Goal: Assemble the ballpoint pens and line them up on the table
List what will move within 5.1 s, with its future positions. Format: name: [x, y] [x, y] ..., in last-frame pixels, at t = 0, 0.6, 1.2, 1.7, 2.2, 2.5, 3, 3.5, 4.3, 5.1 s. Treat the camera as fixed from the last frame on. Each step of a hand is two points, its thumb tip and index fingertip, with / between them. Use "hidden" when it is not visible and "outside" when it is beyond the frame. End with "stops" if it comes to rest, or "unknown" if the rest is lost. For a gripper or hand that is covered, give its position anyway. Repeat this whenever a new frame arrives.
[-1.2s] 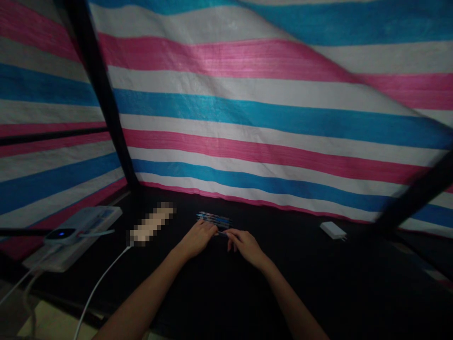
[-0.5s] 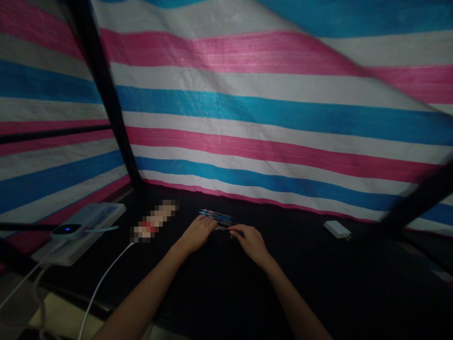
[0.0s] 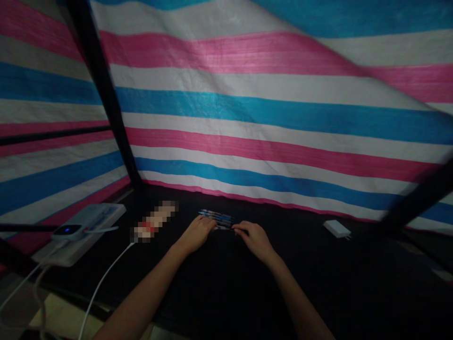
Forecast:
blue ballpoint pen: [225, 228] [226, 229] [226, 228] [226, 229] [226, 227] [227, 228] [227, 223] [228, 227] [261, 228] [280, 229]
left hand: [216, 227]/[217, 230] [219, 230]/[219, 232] [218, 228]/[219, 230] [218, 228]/[219, 231] [218, 228]/[220, 230] [222, 231]/[222, 226] [220, 225]/[223, 227] [219, 227]/[223, 225] [219, 227]/[220, 220] [148, 233]/[149, 222]
right hand: [237, 229]/[231, 229] [231, 232]/[229, 222] [231, 230]/[228, 225] [231, 230]/[229, 227] [231, 228]/[231, 227] [232, 227]/[230, 227] [237, 223]/[233, 224] [236, 228]/[232, 229] [243, 222]/[248, 230] [257, 219]/[260, 225]

